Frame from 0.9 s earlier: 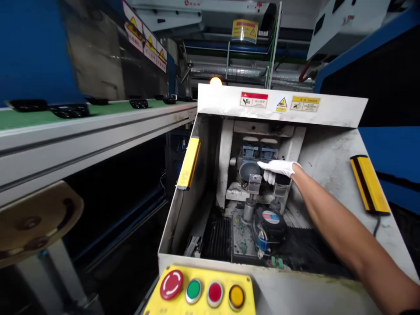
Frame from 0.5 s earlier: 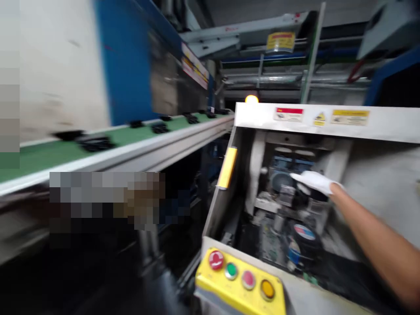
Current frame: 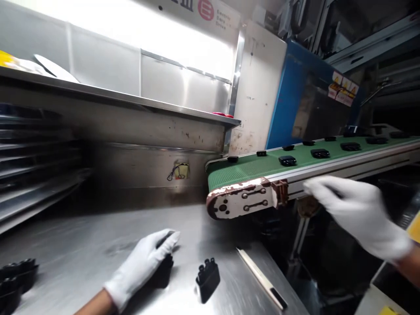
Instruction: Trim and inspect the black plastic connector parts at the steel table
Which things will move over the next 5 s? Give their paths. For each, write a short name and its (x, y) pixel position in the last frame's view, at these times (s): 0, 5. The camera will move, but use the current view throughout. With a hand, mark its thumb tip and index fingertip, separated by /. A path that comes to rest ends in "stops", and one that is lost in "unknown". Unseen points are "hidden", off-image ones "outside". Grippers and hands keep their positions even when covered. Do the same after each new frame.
black plastic connector: (232, 159) (184, 314)
left hand: (181, 235)/(178, 246) outside

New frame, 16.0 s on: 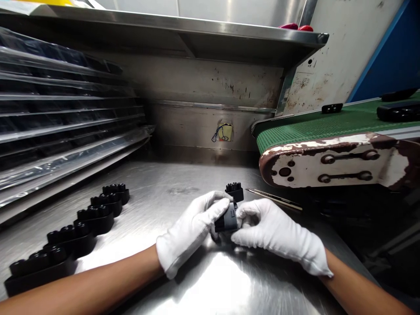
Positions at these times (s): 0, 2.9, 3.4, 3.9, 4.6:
black plastic connector: (234, 192) (234, 192) (220, 199) (220, 209) (219, 201)
left hand: (231, 200)/(233, 206) (212, 188)/(211, 180) (220, 209)/(217, 181) (230, 221)/(229, 192) (234, 218)/(227, 196)

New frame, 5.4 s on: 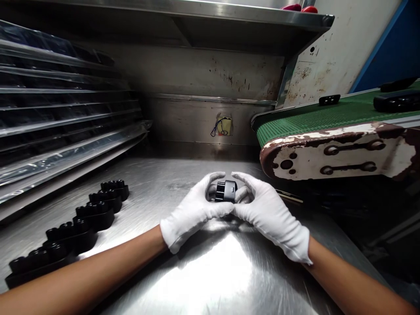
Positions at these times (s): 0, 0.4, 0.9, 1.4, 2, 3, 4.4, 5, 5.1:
black plastic connector: (225, 191) (224, 193) (224, 193) (222, 192) (223, 199) (227, 195) (226, 200) stops
left hand: (239, 207)/(228, 175) (236, 209)/(231, 180) (238, 209)/(233, 183) (237, 204)/(232, 183) (239, 213)/(231, 201) (238, 210)/(228, 178) (235, 198)/(232, 185) (231, 191)/(234, 186) (238, 207)/(233, 185)
right hand: (230, 211)/(226, 180) (229, 210)/(223, 184) (226, 209)/(226, 187) (229, 207)/(228, 179) (234, 198)/(238, 198) (236, 198)/(228, 187) (237, 186)/(227, 189) (230, 200)/(226, 192) (231, 196)/(226, 191)

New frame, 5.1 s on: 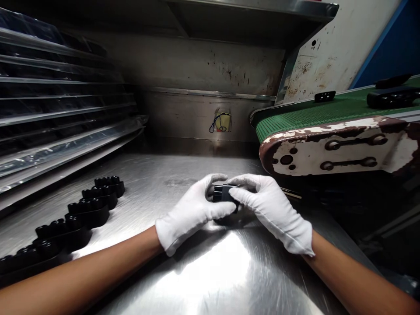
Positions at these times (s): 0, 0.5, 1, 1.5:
left hand: (238, 203)/(233, 180) (239, 216)/(234, 182) (238, 215)/(234, 181) (235, 215)/(233, 181)
right hand: (230, 192)/(225, 186) (239, 179)/(237, 194) (235, 182)/(232, 188) (231, 187)/(229, 195)

